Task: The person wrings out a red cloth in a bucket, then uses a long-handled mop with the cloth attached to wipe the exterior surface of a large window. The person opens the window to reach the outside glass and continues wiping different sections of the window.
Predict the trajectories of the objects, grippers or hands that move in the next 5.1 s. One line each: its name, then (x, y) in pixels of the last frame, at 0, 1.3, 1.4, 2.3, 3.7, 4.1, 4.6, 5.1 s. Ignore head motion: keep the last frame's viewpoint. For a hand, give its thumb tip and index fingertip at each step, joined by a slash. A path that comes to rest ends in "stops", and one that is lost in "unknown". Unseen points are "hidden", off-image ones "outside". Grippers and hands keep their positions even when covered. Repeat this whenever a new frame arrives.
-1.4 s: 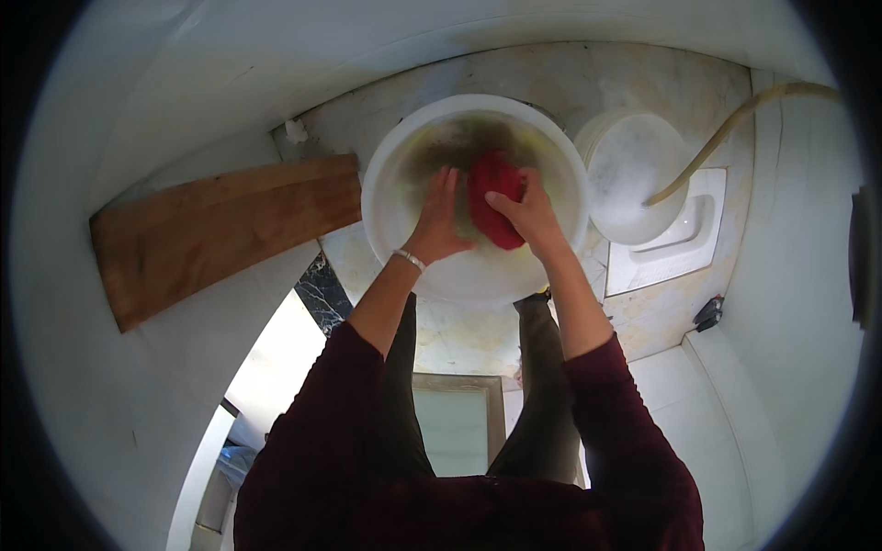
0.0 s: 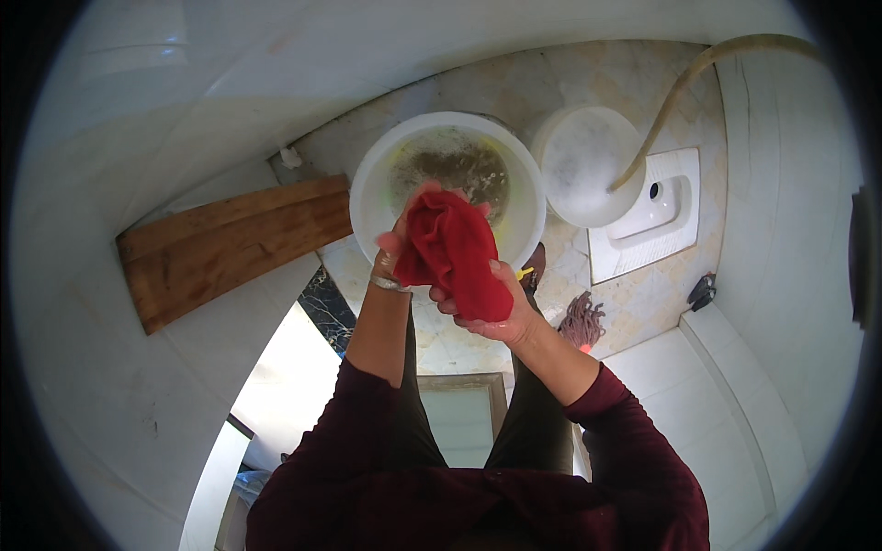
red cloth: (452, 252) (479, 270) (482, 300) hidden (231, 522) (203, 520) (207, 505) (170, 474)
left hand: (400, 228)/(440, 188) (438, 189)/(467, 220) (474, 205)/(497, 240) (612, 402)/(586, 401) (257, 512)/(241, 497) (217, 538)/(204, 523) (210, 517)/(204, 512) (184, 487)/(180, 481)
right hand: (492, 261)/(436, 266) (505, 274)/(524, 264) (479, 351)/(511, 323) (455, 542)/(478, 543) (196, 535)/(204, 532) (147, 494)/(152, 490) (198, 495)/(199, 490) (151, 461)/(150, 457)

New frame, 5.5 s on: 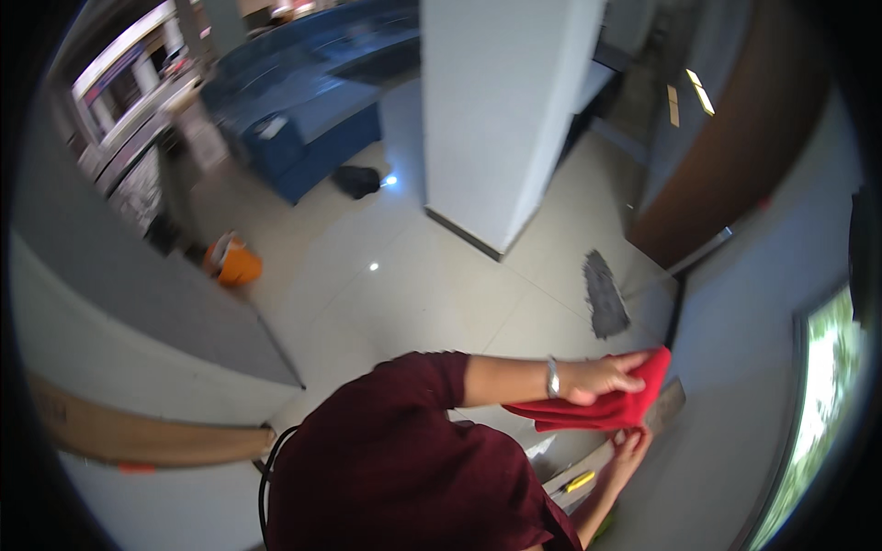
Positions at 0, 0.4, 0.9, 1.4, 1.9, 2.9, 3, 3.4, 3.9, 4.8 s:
red cloth: (606, 402) (609, 356) (627, 339) (593, 430) (606, 453) outside outside outside outside hidden
long-handled mop with green head: (135, 468) (135, 468) (135, 468) (135, 468) (135, 468) (135, 468) (135, 468) (174, 521) hidden hidden
left hand: (642, 381)/(655, 353) (624, 341)/(635, 324) (579, 288)/(590, 279) (666, 330)/(668, 336) (651, 395)/(659, 397) outside outside outside outside unknown
right hand: (632, 430)/(638, 421) (608, 389)/(604, 378) (672, 350)/(672, 360) (631, 471)/(633, 474) (575, 526)/(572, 529) (164, 478)/(163, 471) (166, 478)/(168, 472) (206, 507)/(212, 510) outside unknown

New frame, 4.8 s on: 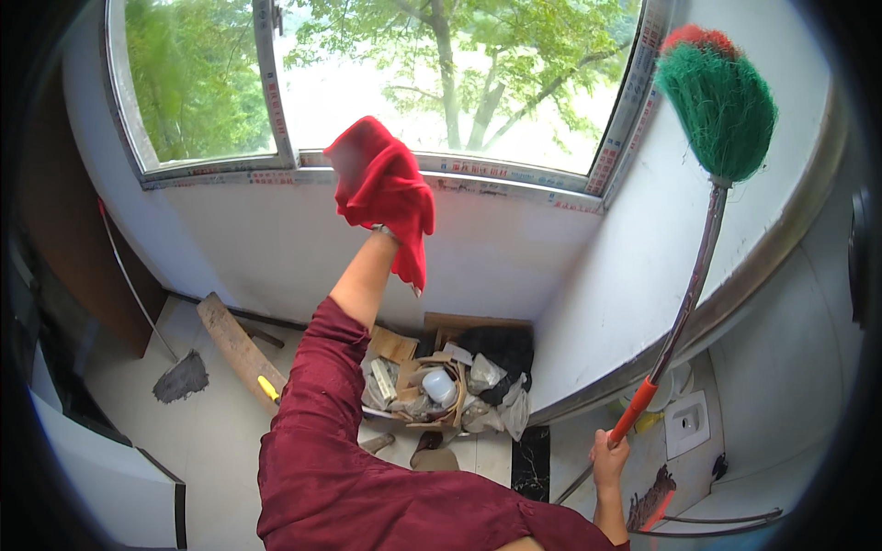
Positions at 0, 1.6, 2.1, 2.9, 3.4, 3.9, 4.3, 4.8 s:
red cloth: (383, 190) (313, 49) (540, 10) (499, 53) (594, 199) (673, 287) (685, 296) (658, 266)
long-handled mop with green head: (634, 409) (602, 237) (613, 204) (577, 322) (594, 363) (618, 386) (606, 385) (599, 373)
sliding window pane: (452, 76) (452, 76) (452, 76) (452, 76) (452, 76) (452, 76) (473, 55) (439, 46)
left hand: (443, 150)/(431, 136) (330, 29)/(317, 21) outside (531, 57)/(533, 50) (635, 133)/(620, 140) (603, 144)/(609, 140) (594, 163)/(615, 154) (558, 115)/(569, 94)
right hand: (600, 433)/(603, 444) (592, 356)/(594, 366) (597, 347)/(598, 358) (534, 389)/(539, 395) (535, 415)/(539, 420) (556, 416)/(557, 426) (557, 425)/(557, 435) (547, 427)/(547, 438)

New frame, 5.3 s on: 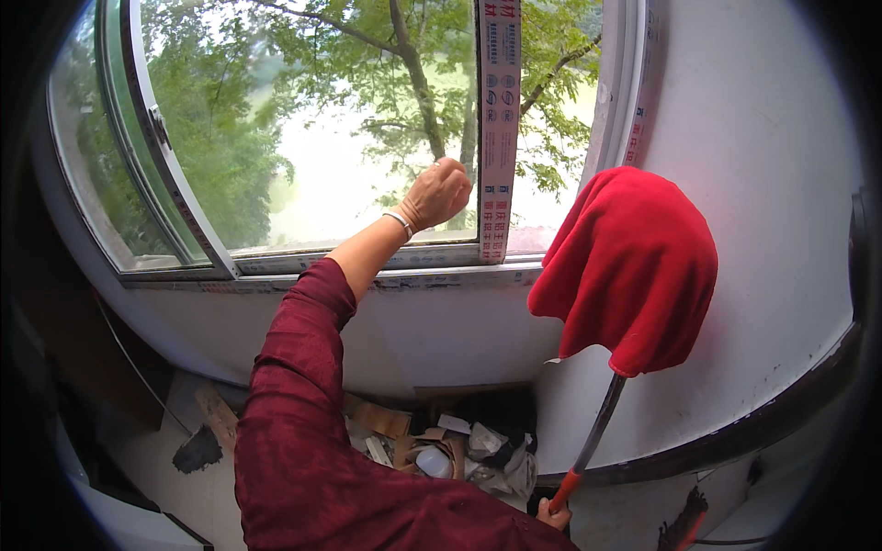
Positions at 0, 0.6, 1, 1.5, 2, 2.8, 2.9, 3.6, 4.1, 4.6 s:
red cloth: (631, 269) (643, 245) (640, 227) hidden hidden hidden hidden hidden hidden outside
long-handled mop with green head: (565, 490) (573, 483) (584, 471) (570, 299) (529, 201) outside outside (471, 14) outside (406, 97)
sliding window pane: (320, 127) (330, 150) (330, 150) (296, 199) (280, 203) (256, 130) (257, 123) (237, 92) stops
left hand: (470, 190)/(465, 190) (465, 290)/(473, 283) (523, 166)/(525, 152) (445, 166)/(439, 164) (370, 171)/(371, 165) (395, 173)/(394, 146) (393, 172)/(390, 145) (466, 187)/(451, 172) (462, 88)/(435, 58) (371, 135)/(324, 100)
right hand: (545, 498)/(548, 509) (552, 491)/(554, 502) (559, 481)/(561, 494) (548, 335)/(551, 344) (485, 59)/(497, 68) outside outside outside outside (406, 120)/(413, 126)

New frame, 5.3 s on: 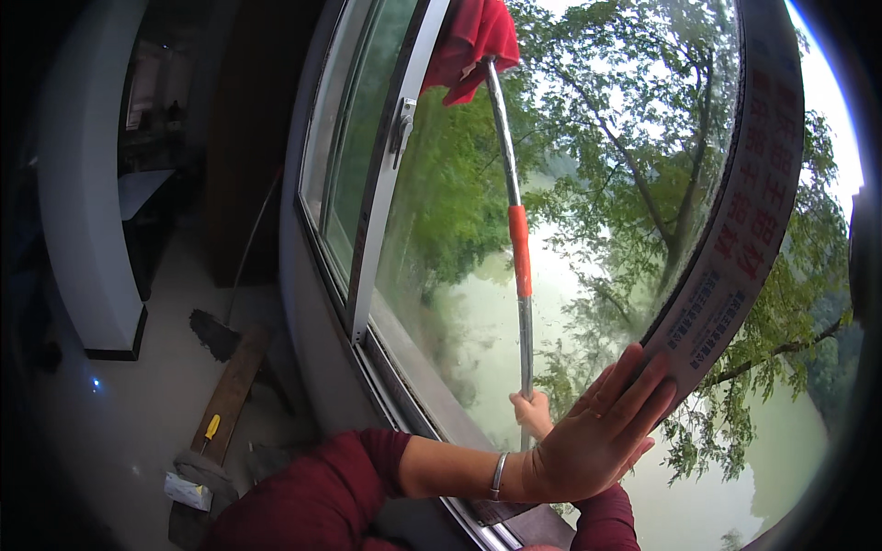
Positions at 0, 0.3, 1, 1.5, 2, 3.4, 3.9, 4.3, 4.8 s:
red cloth: (471, 44) (479, 21) outside outside outside outside outside outside (518, 2)
long-handled mop with green head: (521, 255) (612, 126) (564, 88) (694, 153) (678, 105) (636, 155) (535, 142) (631, 80) (588, 181)
sliding window pane: (544, 220) (544, 220) (544, 220) (544, 220) (542, 157) (578, 191) (567, 189) (581, 190) (619, 204)
left hand: (644, 440)/(666, 380) (649, 441)/(668, 382) (651, 440)/(667, 383) (638, 429)/(650, 369) (654, 475)/(686, 407) (625, 475)/(680, 453) (625, 471)/(679, 449) (622, 479)/(674, 463) (667, 540)/(714, 514)
right hand: (515, 397)/(520, 405) (564, 259)/(568, 271) (552, 203)/(562, 215) (604, 335)/(608, 349) (620, 260)/(627, 276) (553, 337)/(562, 349) (536, 322)/(547, 334) (629, 224)/(637, 238) (575, 378)/(585, 389)

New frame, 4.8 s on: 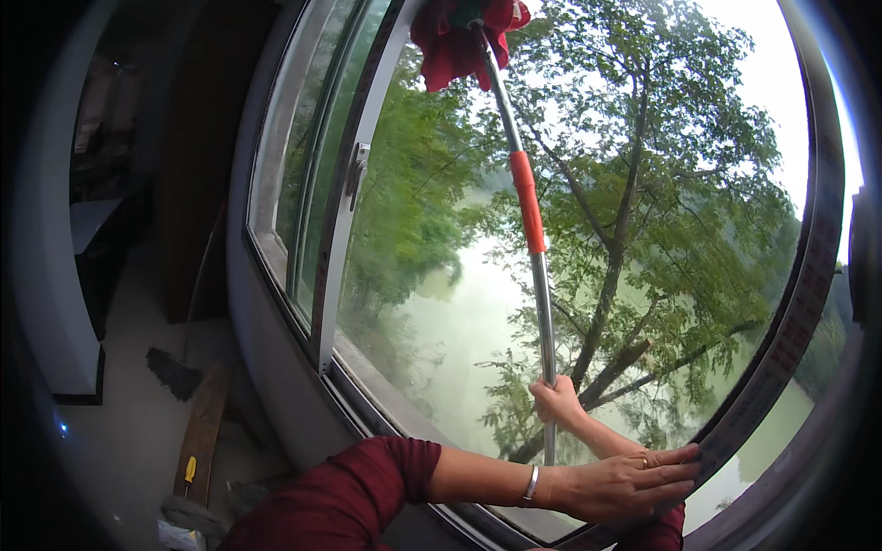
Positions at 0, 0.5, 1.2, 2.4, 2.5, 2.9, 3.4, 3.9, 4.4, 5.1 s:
red cloth: (464, 39) (441, 8) (717, 25) hidden hidden hidden hidden hidden (835, 219) (617, 220)
long-handled mop with green head: (528, 207) (551, 132) (739, 215) (847, 249) (848, 240) hidden (824, 305) (788, 313) (721, 414) (656, 354)
sliding window pane: (558, 241) (569, 234) (558, 233) (543, 298) (539, 297) (553, 294) stops
left hand: (647, 507)/(685, 480) (646, 495)/(681, 479) (629, 497)/(669, 468) (625, 515)/(674, 462) (626, 514)/(674, 461) (619, 495)/(649, 446) (648, 470)/(672, 426) (638, 458)/(658, 417) (634, 459)/(654, 418) (643, 452)/(652, 407)
right hand: (532, 384)/(542, 393) (579, 286)/(590, 296) (649, 386)/(650, 400) (750, 402)/(743, 417) (754, 402)/(746, 417) (775, 378)/(770, 394) (723, 424)/(714, 430) (677, 418)/(670, 416) (672, 452)/(669, 461) (632, 462)/(634, 474)

